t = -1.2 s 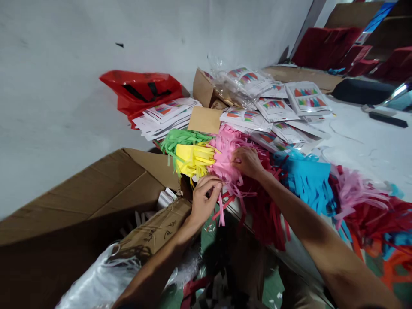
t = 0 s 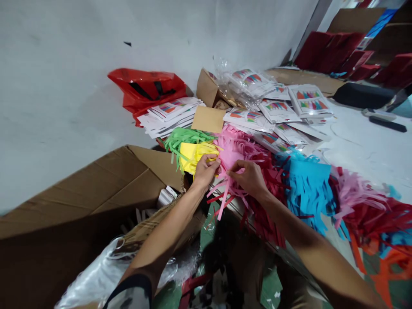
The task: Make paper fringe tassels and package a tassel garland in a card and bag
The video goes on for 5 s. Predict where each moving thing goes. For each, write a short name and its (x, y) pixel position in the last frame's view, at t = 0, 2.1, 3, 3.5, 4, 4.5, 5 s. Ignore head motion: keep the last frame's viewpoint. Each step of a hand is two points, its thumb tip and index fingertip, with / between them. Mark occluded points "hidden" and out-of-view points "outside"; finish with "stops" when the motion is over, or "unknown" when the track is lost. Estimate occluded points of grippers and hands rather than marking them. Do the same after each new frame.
pink fringed tissue paper sheet: (229, 166) (233, 162) (233, 170) (235, 171) (259, 149) (316, 164) (374, 220)
left hand: (224, 160)/(216, 157) (227, 162)/(222, 157) (233, 164)/(230, 158) unknown
right hand: (230, 172)/(230, 173) (252, 169)/(251, 170) (237, 164)/(240, 170) (236, 165)/(238, 170) (284, 131)/(284, 137) (328, 175)/(321, 179) (360, 241)/outside

